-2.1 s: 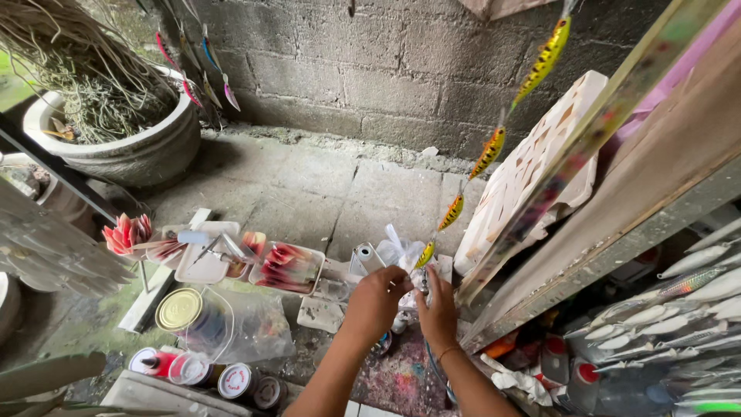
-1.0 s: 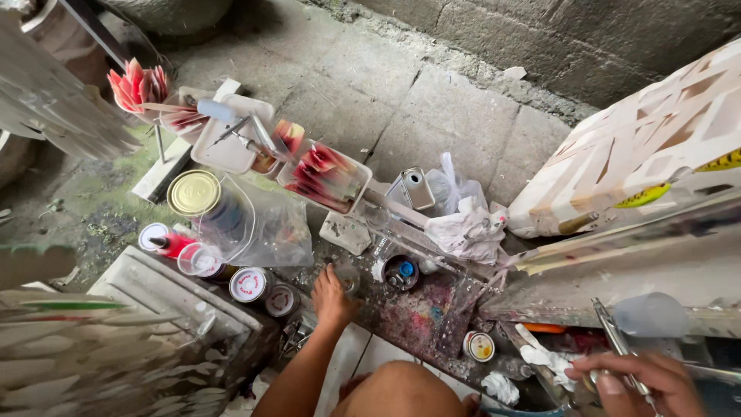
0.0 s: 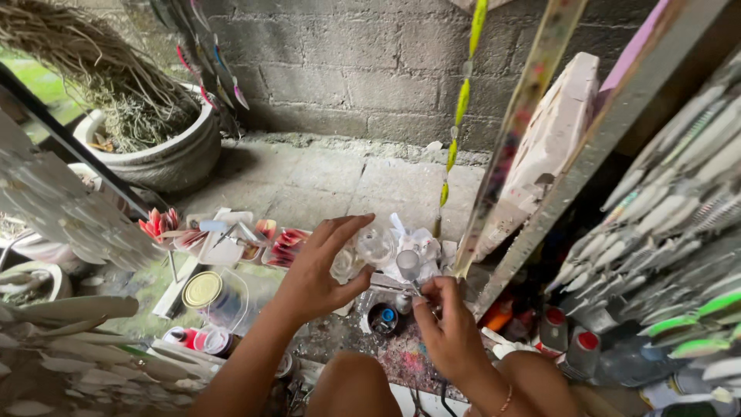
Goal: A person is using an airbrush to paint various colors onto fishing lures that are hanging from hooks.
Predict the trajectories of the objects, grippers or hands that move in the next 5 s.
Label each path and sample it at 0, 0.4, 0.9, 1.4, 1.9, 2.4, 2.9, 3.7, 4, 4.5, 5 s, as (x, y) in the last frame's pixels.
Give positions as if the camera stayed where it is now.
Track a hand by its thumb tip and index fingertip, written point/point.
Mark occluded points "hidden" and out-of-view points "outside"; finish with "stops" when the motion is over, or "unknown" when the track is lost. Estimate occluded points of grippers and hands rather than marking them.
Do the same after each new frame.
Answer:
silver airbrush with translucent paint cup: (418, 290) (423, 291) (428, 292) (426, 293) (421, 294) (415, 293) (424, 294) (460, 310) (469, 301) (495, 258) (541, 235)
chain of yellow and orange fishing lures: (461, 104) (461, 104) (461, 104) (461, 104) (461, 104) (461, 104) (461, 104) (461, 104) (461, 104) (450, 95) (462, 140)
clear plastic mixing cup: (366, 248) (398, 259) (418, 264) (412, 265) (388, 262) (383, 259) (373, 253) (338, 336) stops
left hand: (370, 276)/(372, 224) (401, 280)/(426, 231) (407, 276)/(442, 237) (402, 281)/(428, 235) (386, 288)/(388, 241) (382, 281)/(387, 241) (381, 279)/(361, 234) (370, 337)/(348, 317) (364, 332)/(345, 319) (426, 215)/(443, 235) (437, 290)/(452, 310)
right hand: (419, 308)/(426, 300) (423, 310)/(429, 303) (425, 310)/(431, 306) (423, 311)/(429, 307) (421, 313)/(428, 306) (416, 314)/(423, 304) (424, 312)/(430, 304) (451, 348)/(452, 329) (457, 310)/(455, 318) (489, 268)/(495, 246) (539, 257)/(537, 233)

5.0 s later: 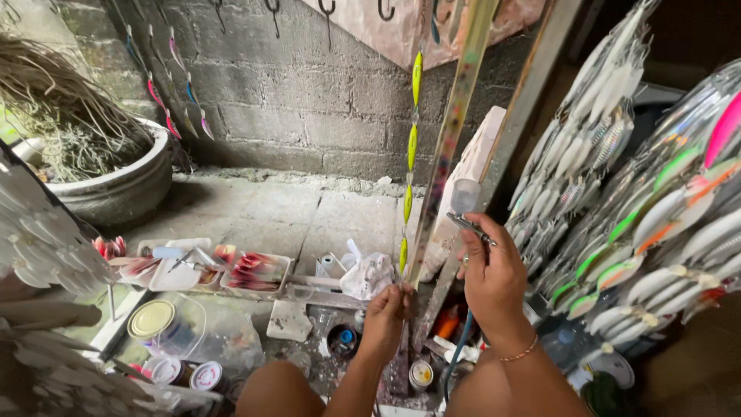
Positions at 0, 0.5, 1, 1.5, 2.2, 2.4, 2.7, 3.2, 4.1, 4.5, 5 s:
silver airbrush with translucent paint cup: (471, 227) (451, 299) (452, 278) (457, 311) (460, 304) (465, 280) (458, 315) (464, 311) (463, 278) (455, 307) (460, 289)
chain of yellow and orange fishing lures: (411, 156) (416, 156) (415, 183) (413, 211) stops
left hand: (396, 291)/(409, 307) (408, 304)/(422, 305) (408, 301)/(422, 299) (409, 301)/(423, 300) (410, 301)/(424, 300) (410, 302)/(424, 301) (412, 304)/(419, 298) (416, 305)/(419, 298) (413, 306)/(413, 299) (416, 305)/(414, 297) (419, 308)/(413, 297)
right hand: (471, 242)/(468, 227) (449, 316)/(455, 297) (451, 286)/(452, 272) (459, 321)/(457, 307) (460, 313)/(464, 301) (466, 287)/(469, 272) (457, 326)/(458, 313) (462, 328)/(466, 309) (461, 285)/(469, 275) (454, 315)/(458, 304) (461, 296)/(466, 286)

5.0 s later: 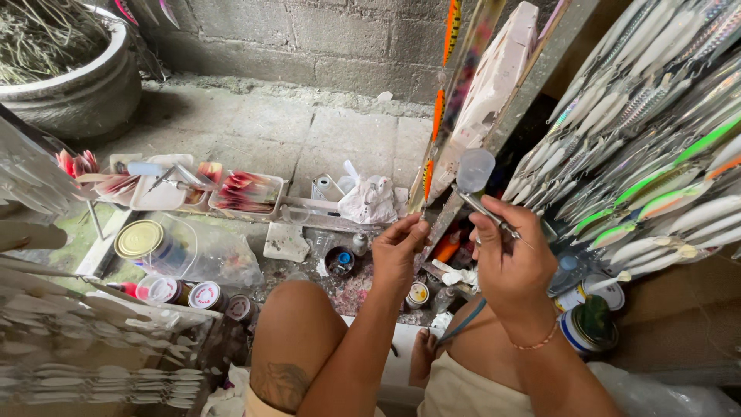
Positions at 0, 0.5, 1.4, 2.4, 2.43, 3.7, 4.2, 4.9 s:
silver airbrush with translucent paint cup: (484, 212) (487, 220) (489, 197) (476, 222) (479, 215) (485, 188) (478, 169) (497, 199)
right hand: (485, 219)/(492, 208) (484, 226)/(493, 217) (488, 204)/(496, 191) (472, 232)/(481, 220) (476, 224)/(485, 212) (479, 193)/(490, 185) (474, 173)/(484, 168) (492, 205)/(503, 196)

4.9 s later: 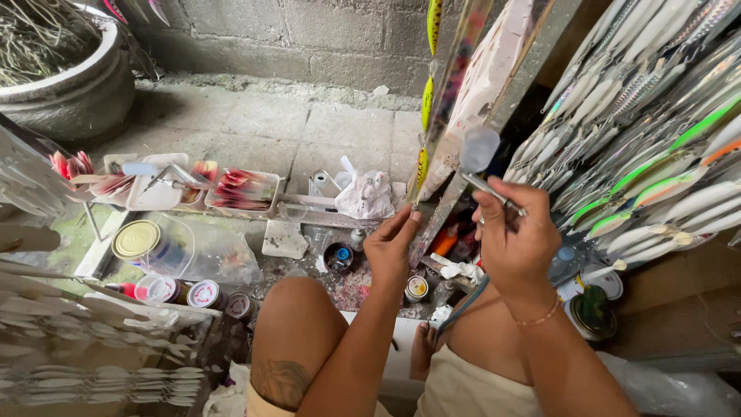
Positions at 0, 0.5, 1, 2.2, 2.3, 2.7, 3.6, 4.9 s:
silver airbrush with translucent paint cup: (491, 192) (485, 173) (477, 190) (483, 127) (491, 102) (474, 164) (487, 113) (484, 158)
chain of yellow and orange fishing lures: (427, 103) (431, 103) (426, 105) (433, 73) (433, 72) (433, 72) (430, 74) (434, 78)
right hand: (486, 199)/(497, 189) (484, 181)/(490, 167) (480, 201)/(481, 177) (483, 136)/(489, 124) (488, 111)/(499, 101) (478, 172)/(480, 161) (487, 119)/(493, 109) (482, 166)/(493, 156)

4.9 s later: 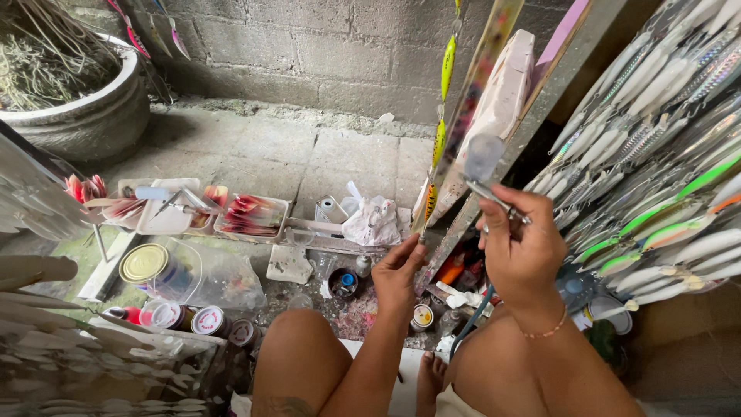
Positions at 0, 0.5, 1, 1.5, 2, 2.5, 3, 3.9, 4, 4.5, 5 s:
silver airbrush with translucent paint cup: (494, 199) (499, 133) (500, 143) (510, 153) (510, 153) (505, 175) (495, 198) (504, 174) (496, 200) (505, 174) (513, 121)
chain of yellow and orange fishing lures: (442, 116) (439, 115) (443, 113) (446, 112) (446, 116) (445, 116) (445, 117) (445, 117) (444, 116) (440, 112) (439, 94)
right hand: (492, 207)/(503, 197) (495, 137)/(507, 130) (497, 151)/(509, 143) (508, 158)/(513, 149) (507, 160)/(515, 153) (503, 180)/(514, 172) (491, 204)/(501, 196) (503, 180)/(514, 172) (492, 207)/(503, 198) (501, 182)/(514, 175) (518, 129)/(536, 98)

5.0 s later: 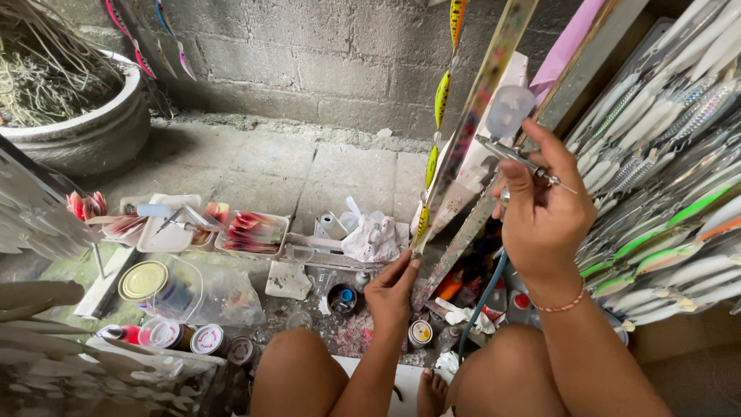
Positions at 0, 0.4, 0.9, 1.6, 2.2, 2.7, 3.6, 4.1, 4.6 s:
silver airbrush with translucent paint cup: (512, 158) (517, 100) (515, 113) (525, 93) (523, 90) (518, 86) (504, 152) (498, 160) (510, 151)
right hand: (517, 165)/(533, 137) (514, 106)/(521, 96) (507, 125)/(523, 119) (519, 107)/(531, 98) (520, 98)/(528, 86) (513, 98)/(528, 92) (500, 162)/(508, 151) (495, 173)/(500, 158) (503, 164)/(518, 157)

